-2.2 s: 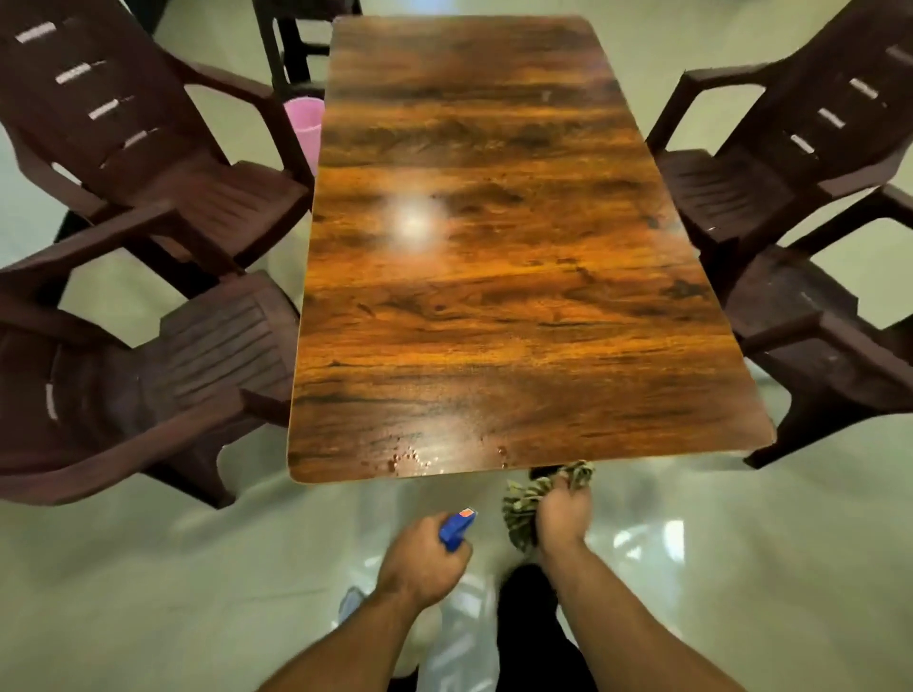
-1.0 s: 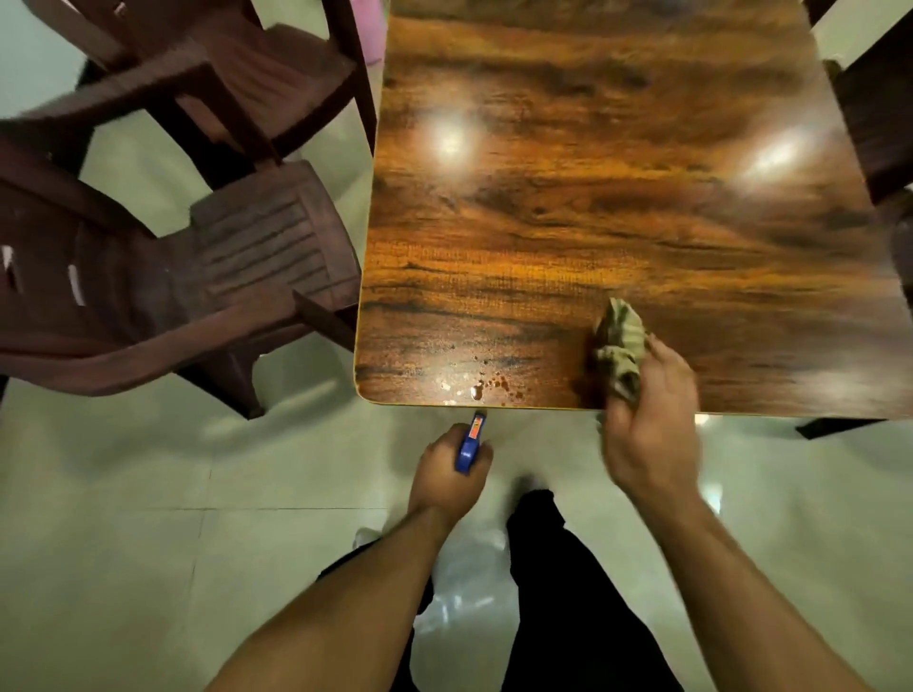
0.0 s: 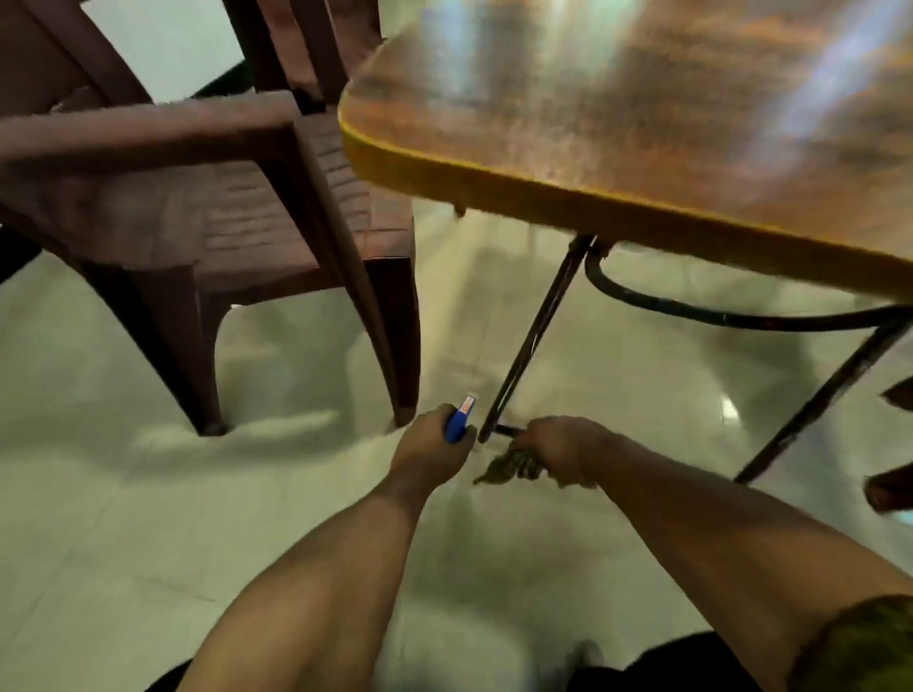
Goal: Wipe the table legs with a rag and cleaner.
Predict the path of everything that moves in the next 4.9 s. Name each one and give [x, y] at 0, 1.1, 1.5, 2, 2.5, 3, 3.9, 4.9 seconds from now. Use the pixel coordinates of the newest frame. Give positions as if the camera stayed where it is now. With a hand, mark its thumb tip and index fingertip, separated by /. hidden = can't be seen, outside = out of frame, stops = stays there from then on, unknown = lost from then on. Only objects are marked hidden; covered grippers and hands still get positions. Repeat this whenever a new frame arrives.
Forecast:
white spray bottle with blue nozzle: [456, 425] [537, 330] [528, 335] [516, 362] [527, 361] [498, 394] [498, 413] [485, 445]
green checkered rag: [512, 465] [596, 276] [565, 254] [553, 255] [554, 264] [559, 272] [559, 239] [524, 348]
left hand: [473, 428]/[462, 432] [546, 328]/[535, 340] [538, 338]/[528, 349] [532, 358]/[526, 370] [538, 358]/[532, 366] [514, 396]/[507, 405] [512, 415]/[510, 416] [496, 443]/[496, 446]
right hand: [545, 467]/[515, 459] [586, 287]/[602, 266] [572, 274]/[575, 238] [565, 291]/[557, 240] [570, 297]/[556, 247] [583, 302]/[567, 255] [573, 262]/[583, 218] [539, 379]/[521, 346]

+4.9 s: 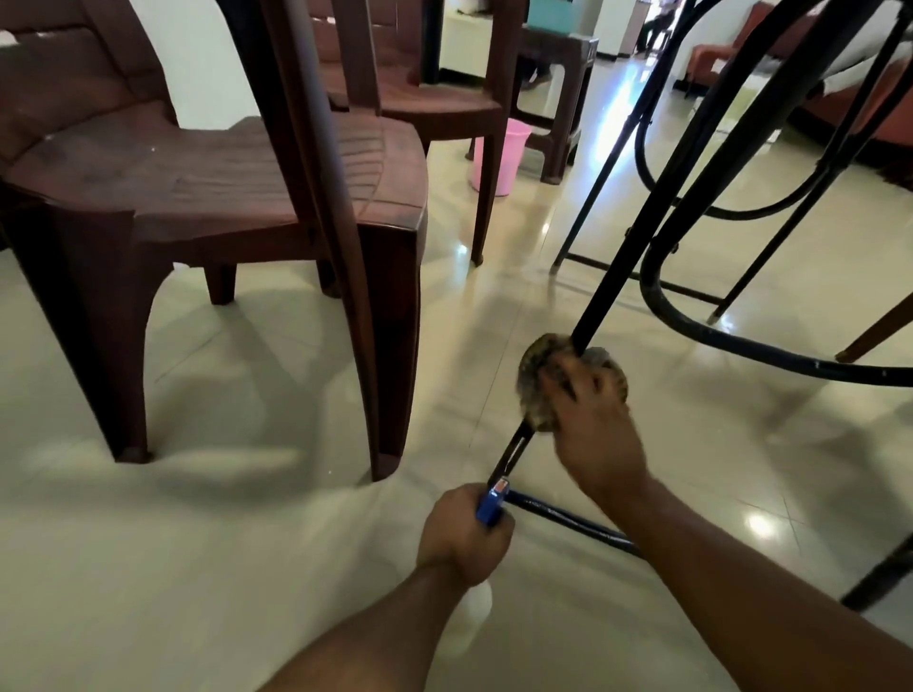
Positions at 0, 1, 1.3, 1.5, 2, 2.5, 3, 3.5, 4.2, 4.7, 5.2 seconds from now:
white spray bottle with blue nozzle: [489, 509] [429, 515] [440, 526] [457, 517] [460, 524] [509, 438] [548, 383] [556, 359] [471, 424] [461, 478] [661, 565]
green checkered rag: [553, 378] [492, 513] [486, 483] [511, 515] [527, 478] [561, 403] [574, 421] [614, 329] [569, 331] [479, 546] outside
left hand: [505, 508]/[504, 512] [446, 515]/[441, 520] [455, 526]/[452, 533] [480, 515]/[471, 513] [478, 525]/[472, 531] [529, 442]/[516, 454] [574, 383]/[568, 392] [579, 358]/[570, 371] [490, 420]/[478, 434] [482, 475]/[476, 485] [677, 573]/[662, 580]
right hand: [570, 422]/[549, 374] [459, 542]/[454, 505] [490, 527]/[488, 479] [464, 536]/[457, 503] [546, 475]/[535, 466] [577, 363]/[545, 372] [575, 359]/[540, 381] [650, 275]/[618, 292] [550, 377]/[547, 344] [461, 562]/[458, 549] outside

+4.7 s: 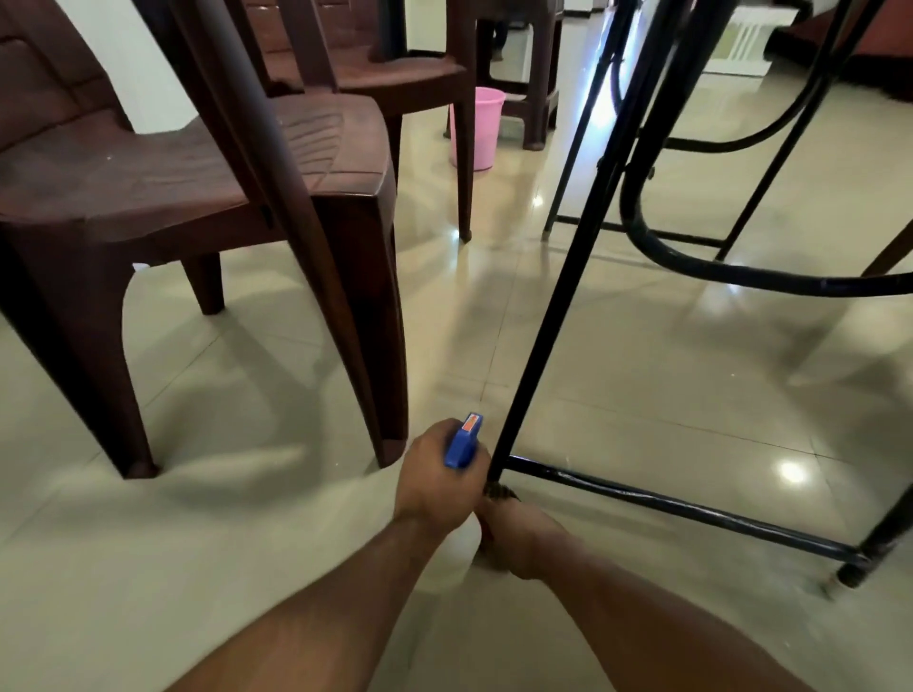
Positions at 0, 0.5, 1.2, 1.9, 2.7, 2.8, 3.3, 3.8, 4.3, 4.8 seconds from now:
white spray bottle with blue nozzle: [461, 448] [678, 510] [793, 573] [659, 552] [520, 515] [537, 521] [756, 568] [692, 535] [606, 504] [526, 497]
green checkered rag: [492, 517] [866, 671] [841, 571] [711, 538] [547, 496] [557, 508] outside [812, 533] [650, 486] [570, 478]
left hand: [483, 442]/[477, 452] [696, 517]/[680, 525] [809, 586]/[796, 596] [680, 561]/[669, 575] [537, 521]/[535, 531] [555, 527]/[554, 532] [775, 581]/[762, 592] [709, 546]/[697, 553] [619, 512]/[620, 524] [538, 501]/[535, 515]
right hand: [475, 535]/[471, 522] [850, 649]/[837, 637] [831, 592]/[820, 561] [690, 550]/[685, 535] [525, 525]/[510, 511] [545, 532]/[529, 524] [871, 581]/[863, 545] [772, 567]/[782, 518] [670, 532]/[675, 470] [576, 512]/[589, 453]

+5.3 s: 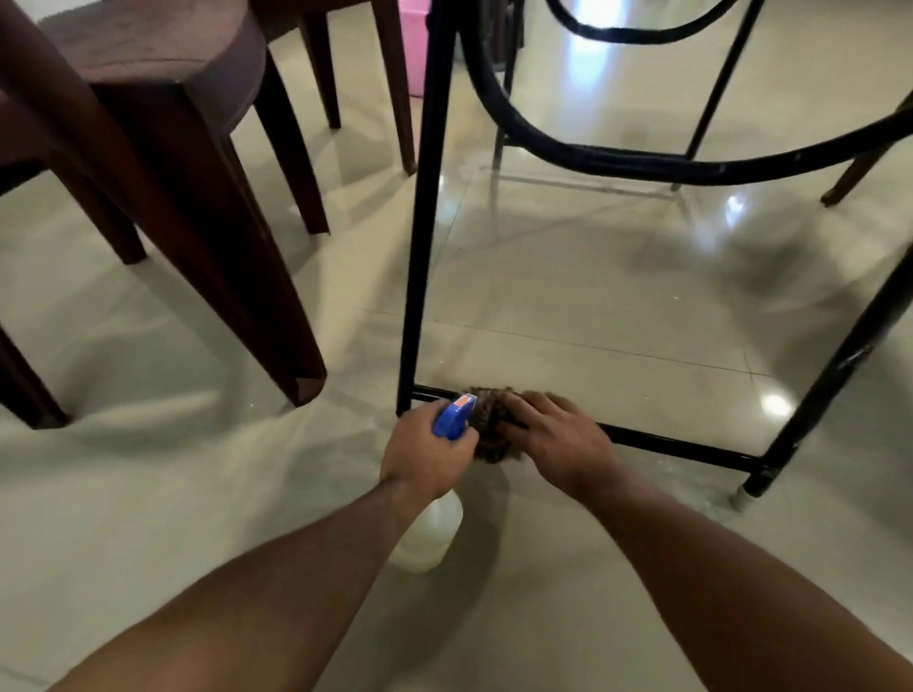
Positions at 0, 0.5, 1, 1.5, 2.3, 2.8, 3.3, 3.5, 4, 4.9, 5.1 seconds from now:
white spray bottle with blue nozzle: [452, 421] [663, 474] [738, 490] [753, 465] [812, 426] [869, 345] outside outside [778, 239] [812, 227] [809, 275]
green checkered rag: [492, 421] [792, 577] [791, 471] [818, 476] [849, 433] outside outside outside outside outside [873, 302]
left hand: [468, 427]/[457, 438] [678, 491]/[651, 496] [767, 505]/[737, 512] [775, 478]/[754, 486] [834, 444]/[819, 462] [885, 362]/[884, 384] outside outside [803, 253]/[800, 258] [837, 239]/[831, 254] [840, 288]/[820, 305]
right hand: [529, 444]/[508, 430] [831, 567]/[808, 552] [773, 481]/[794, 439] [825, 473]/[790, 457] [889, 443]/[812, 402] outside/[878, 309] outside outside [893, 192]/outside outside [868, 331]/[888, 285]

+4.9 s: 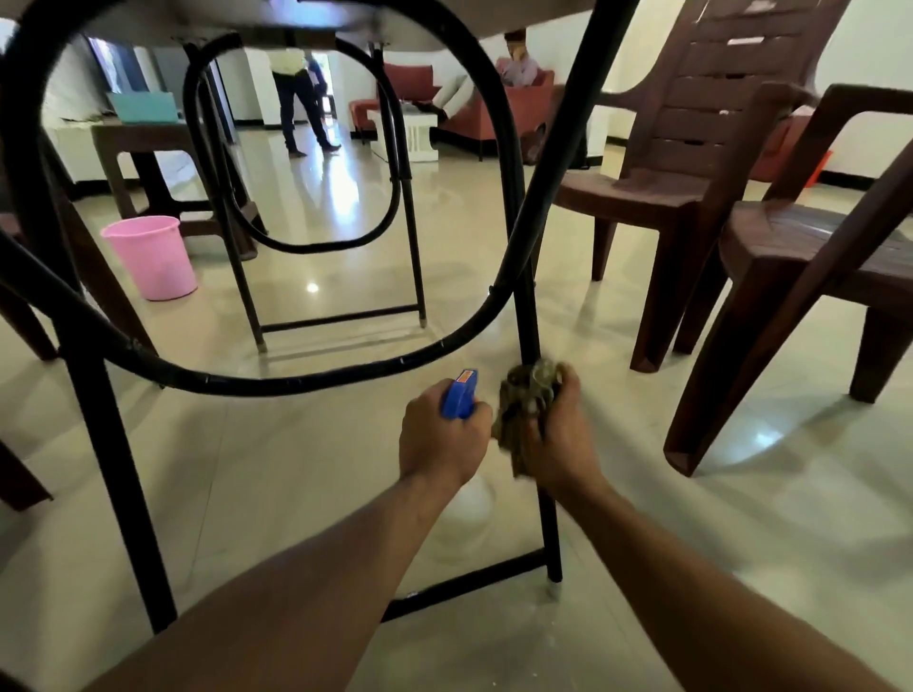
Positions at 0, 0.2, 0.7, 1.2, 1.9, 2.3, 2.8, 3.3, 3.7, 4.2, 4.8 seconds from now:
white spray bottle with blue nozzle: [458, 399] [473, 430] [477, 474] [472, 463] [417, 468] [384, 502] [472, 618] hidden hidden hidden outside
green checkered rag: [525, 407] [524, 425] [540, 536] [536, 567] [441, 603] [526, 620] [648, 628] hidden hidden outside outside
left hand: [477, 400]/[474, 417] [495, 432]/[488, 450] [496, 476]/[491, 495] [487, 468]/[479, 487] [431, 472]/[424, 489] [400, 514]/[383, 530] [516, 616]/[467, 680] unknown
right hand: [519, 392]/[533, 372] [531, 445]/[525, 412] [545, 558]/[537, 530] [553, 559]/[551, 546] [458, 607]/[437, 554] [551, 603]/[544, 581] [693, 627]/[643, 579] unknown

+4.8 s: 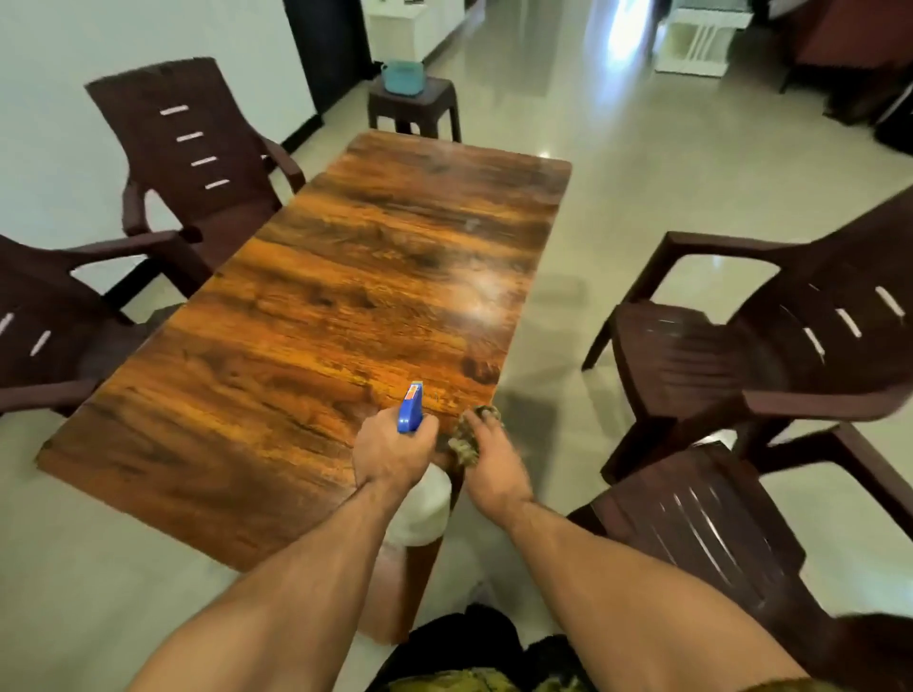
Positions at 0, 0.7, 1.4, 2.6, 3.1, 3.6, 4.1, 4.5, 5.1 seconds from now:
white spray bottle with blue nozzle: [409, 415] [422, 298] [504, 156] [492, 97] [487, 135] [513, 202] [513, 276] [494, 290] [457, 290]
green checkered rag: [469, 435] [494, 322] [544, 188] [487, 128] [471, 146] [486, 207] [489, 262] [461, 277] [425, 283]
left hand: [425, 418]/[408, 446] [434, 296]/[429, 318] [511, 155]/[509, 167] [490, 94]/[495, 96] [484, 130]/[487, 134] [504, 201]/[508, 203] [506, 272]/[509, 275] [490, 287]/[494, 288] [455, 287]/[459, 288]
right hand: [472, 465]/[467, 416] [499, 346]/[474, 318] [547, 197]/[526, 188] [486, 123]/[476, 132] [468, 139]/[463, 152] [481, 200]/[482, 213] [486, 261]/[489, 264] [463, 280]/[463, 288] [418, 284]/[419, 285]

